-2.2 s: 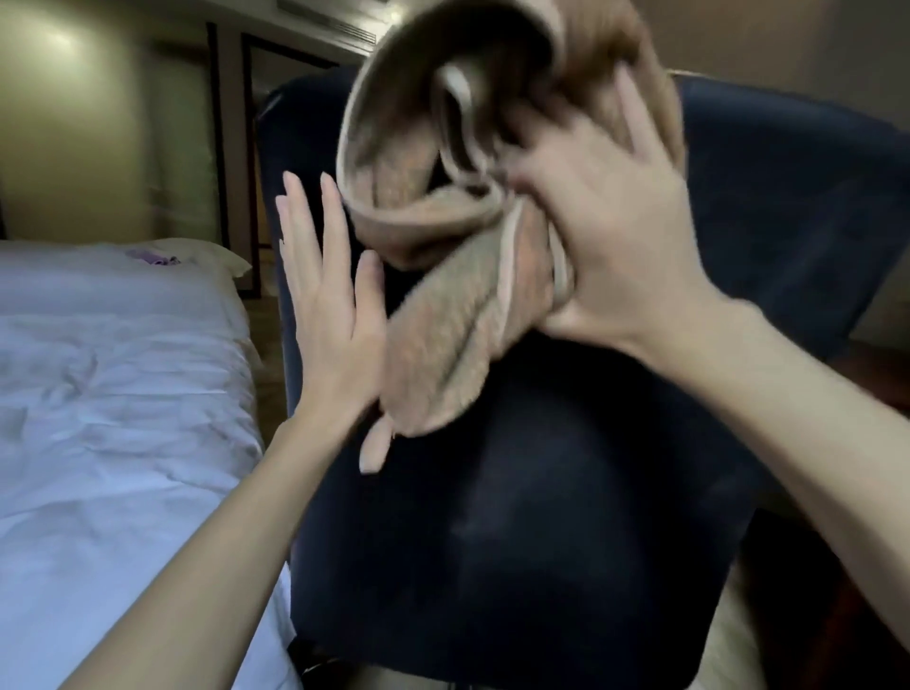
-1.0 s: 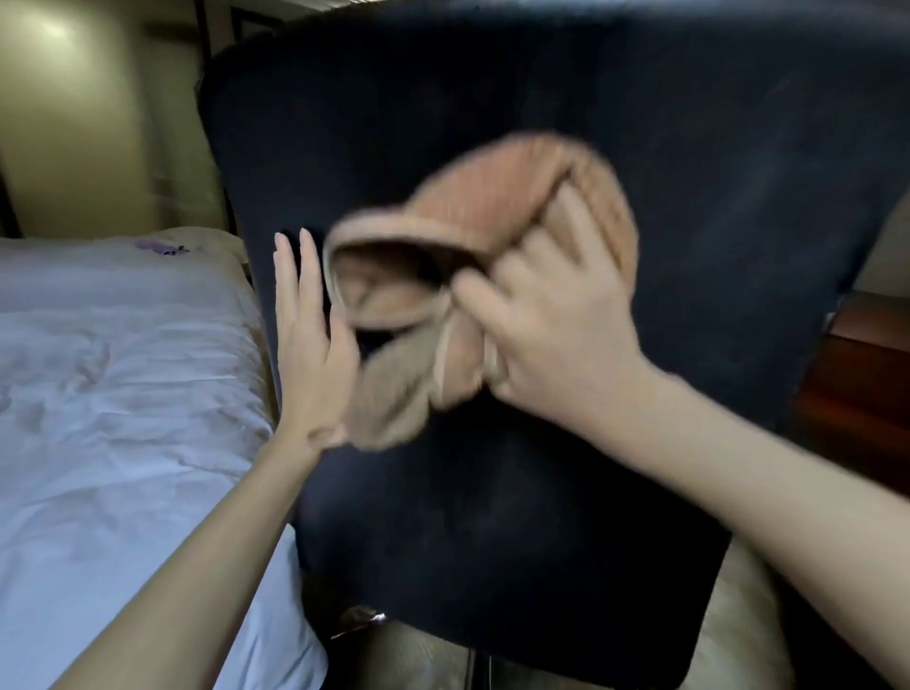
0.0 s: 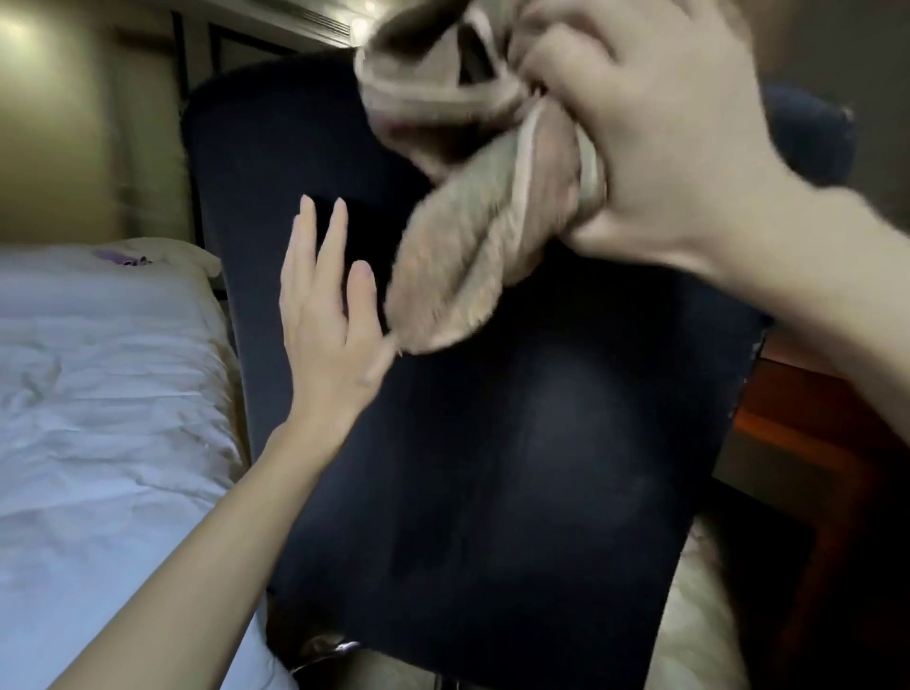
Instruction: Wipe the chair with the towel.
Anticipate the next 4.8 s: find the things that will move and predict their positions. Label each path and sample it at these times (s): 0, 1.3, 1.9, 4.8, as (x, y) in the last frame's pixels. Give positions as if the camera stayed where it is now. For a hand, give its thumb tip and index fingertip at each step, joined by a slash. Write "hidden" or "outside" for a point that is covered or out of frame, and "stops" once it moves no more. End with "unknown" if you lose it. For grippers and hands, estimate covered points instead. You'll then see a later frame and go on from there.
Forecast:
pink-brown towel: (498, 149) (517, 312) (615, 349) (538, 598)
black leather swivel chair: (498, 391) (478, 384) (485, 373) (473, 375)
left hand: (353, 267)/(330, 202) (402, 302)/(361, 242) (463, 340)/(443, 285) (446, 305)/(415, 243)
right hand: (539, 156)/(537, 71) (530, 343)/(528, 300) (614, 337)/(618, 318) (562, 612)/(545, 604)

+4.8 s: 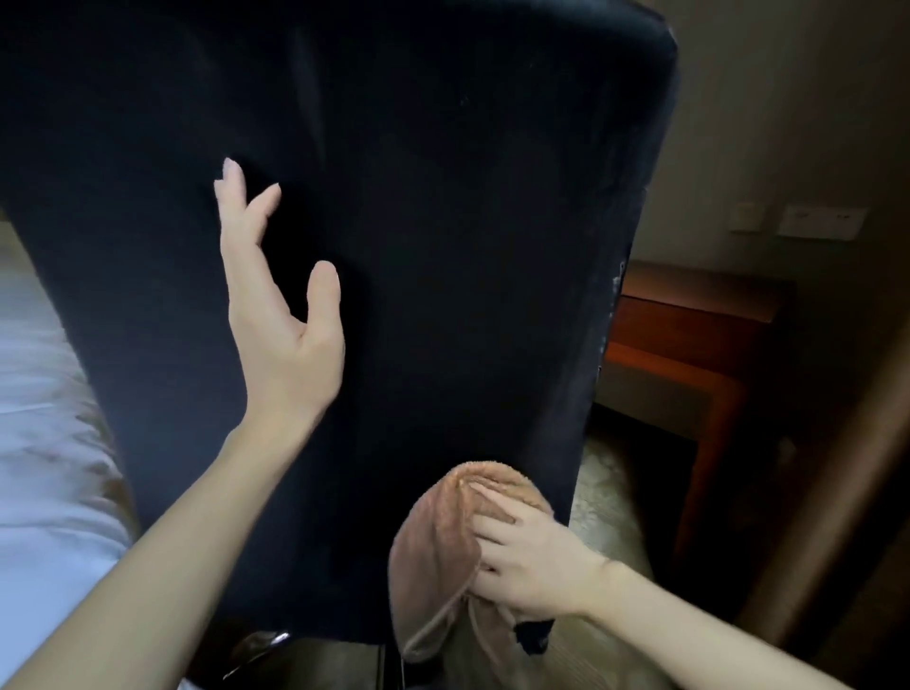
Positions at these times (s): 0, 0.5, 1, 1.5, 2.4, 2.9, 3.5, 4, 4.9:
pink-brown towel: (455, 555) (482, 544) (510, 532) (560, 169) (522, 324) (296, 164) outside (238, 462) (273, 469)
black leather swivel chair: (355, 341) (359, 341) (364, 340) (354, 343) (365, 338) (391, 355) (387, 346) (404, 330) (373, 335)

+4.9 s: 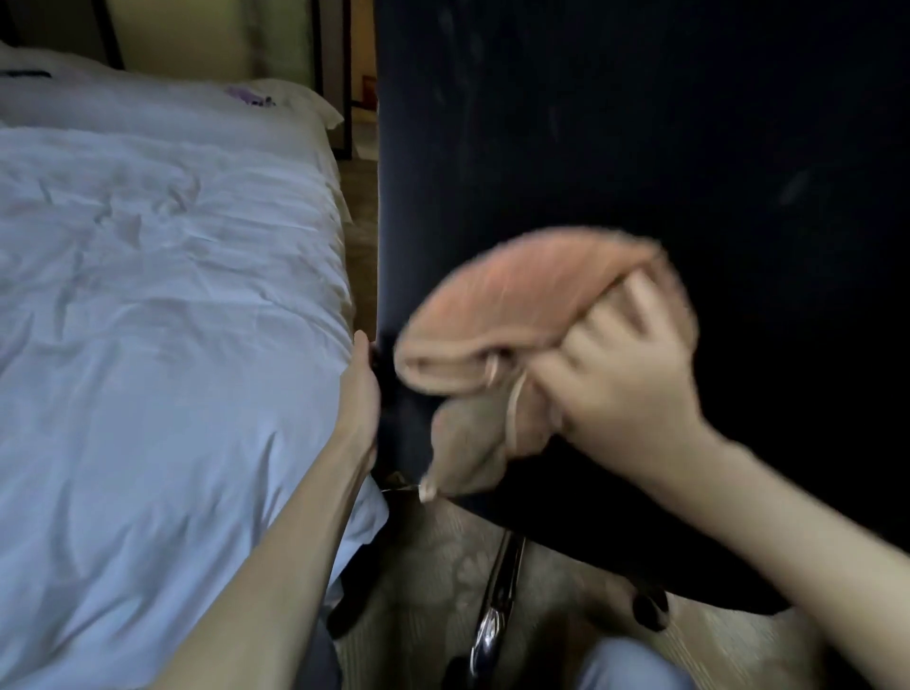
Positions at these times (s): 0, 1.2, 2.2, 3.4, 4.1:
pink-brown towel: (519, 334) (405, 507) (579, 453) (465, 561) (513, 546)
black leather swivel chair: (640, 228) (537, 305) (644, 256) (616, 286) (613, 272)
left hand: (366, 330)/(404, 338) (330, 370)/(404, 408) (425, 422)/(421, 459) (384, 378)/(382, 370) (424, 398)/(424, 416)
right hand: (546, 338)/(536, 347) (403, 534)/(381, 499) (605, 450)/(576, 441) (467, 590)/(463, 596) (519, 562)/(508, 549)

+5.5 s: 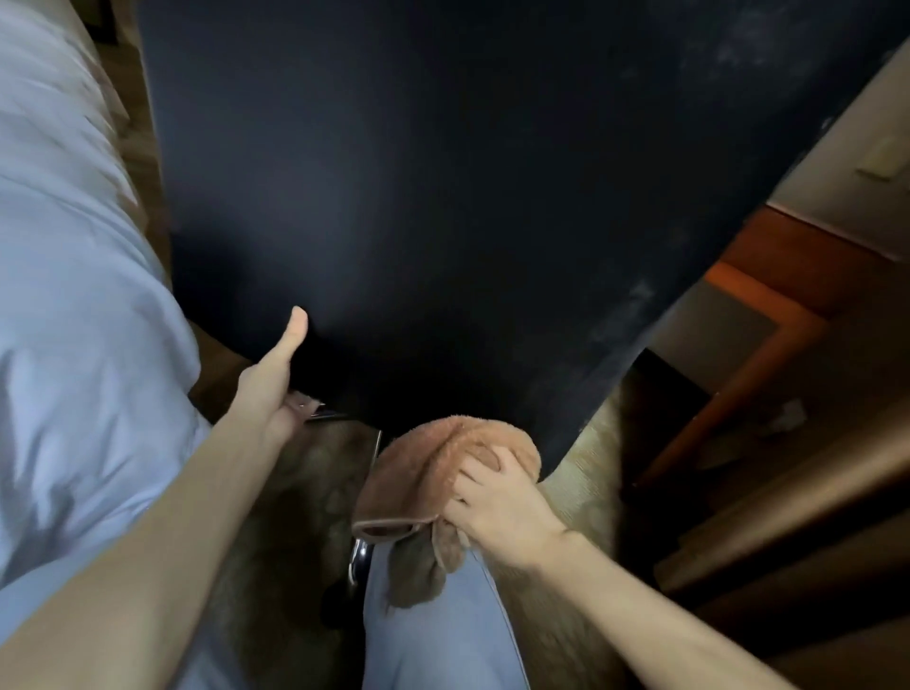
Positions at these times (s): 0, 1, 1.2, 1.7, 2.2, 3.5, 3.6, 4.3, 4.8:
pink-brown towel: (434, 491) (628, 325) (606, 353) (544, 483) (595, 426) (601, 355) (703, 293) (557, 409) (564, 402)
black leather swivel chair: (455, 164) (449, 188) (452, 201) (468, 208) (469, 215) (521, 273) (531, 257) (518, 262) (537, 263)
left hand: (308, 308)/(308, 331) (310, 310)/(314, 343) (318, 318)/(320, 343) (362, 344)/(352, 357) (215, 294)/(245, 298) unknown
right hand: (459, 496)/(452, 500) (633, 340)/(656, 305) (587, 380)/(596, 351) (526, 510)/(542, 492) (557, 437)/(613, 438) (570, 349)/(583, 349) (619, 295)/(628, 297) (454, 579)/(445, 569) (568, 447)/(548, 412)

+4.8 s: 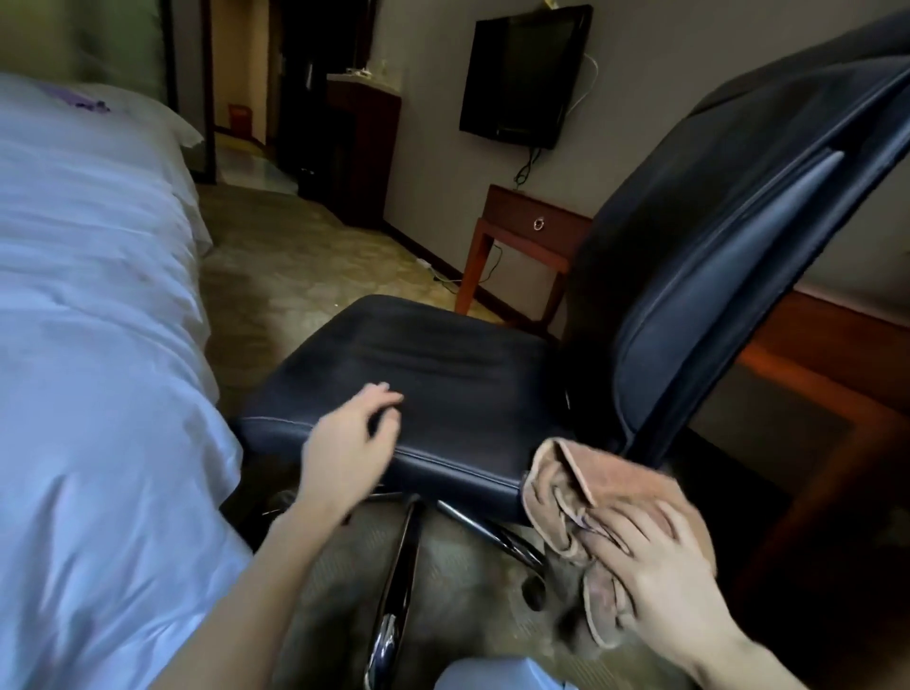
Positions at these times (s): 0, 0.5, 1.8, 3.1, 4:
pink-brown towel: (604, 519) (543, 413) (488, 364) (470, 338) (446, 314)
black leather swivel chair: (562, 370) (552, 345) (523, 334) (503, 350) (470, 346)
left hand: (390, 412)/(400, 395) (276, 396)/(284, 418) (279, 401)/(316, 422) (271, 391)/(315, 411) (253, 377)/(284, 389)
right hand: (612, 577)/(587, 530) (546, 420)/(563, 390) (460, 375)/(483, 366) (451, 351)/(457, 343) (420, 328)/(440, 312)

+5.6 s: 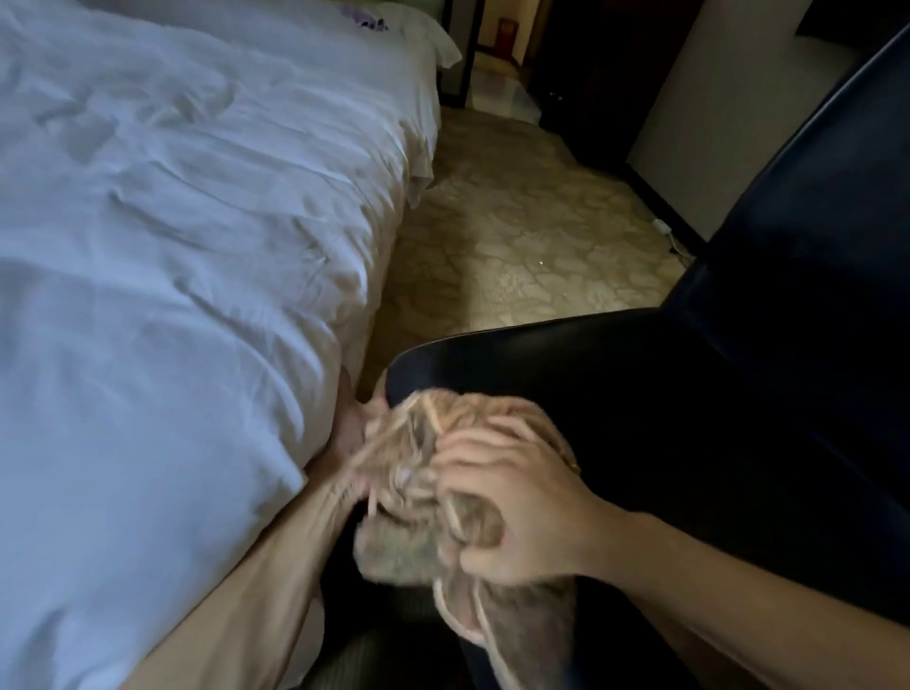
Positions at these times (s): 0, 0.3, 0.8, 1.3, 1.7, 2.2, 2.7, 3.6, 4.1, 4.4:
pink-brown towel: (462, 505) (426, 382) (418, 497) (393, 464) outside outside outside (819, 593) outside outside
black leather swivel chair: hidden (681, 404) (684, 411) (719, 432) (749, 450) (820, 493) outside outside outside outside
right hand: (458, 555)/(441, 506) (418, 403)/(378, 318) (420, 593)/(412, 560) (376, 494)/(350, 433) outside outside outside (872, 641)/(868, 537) outside outside

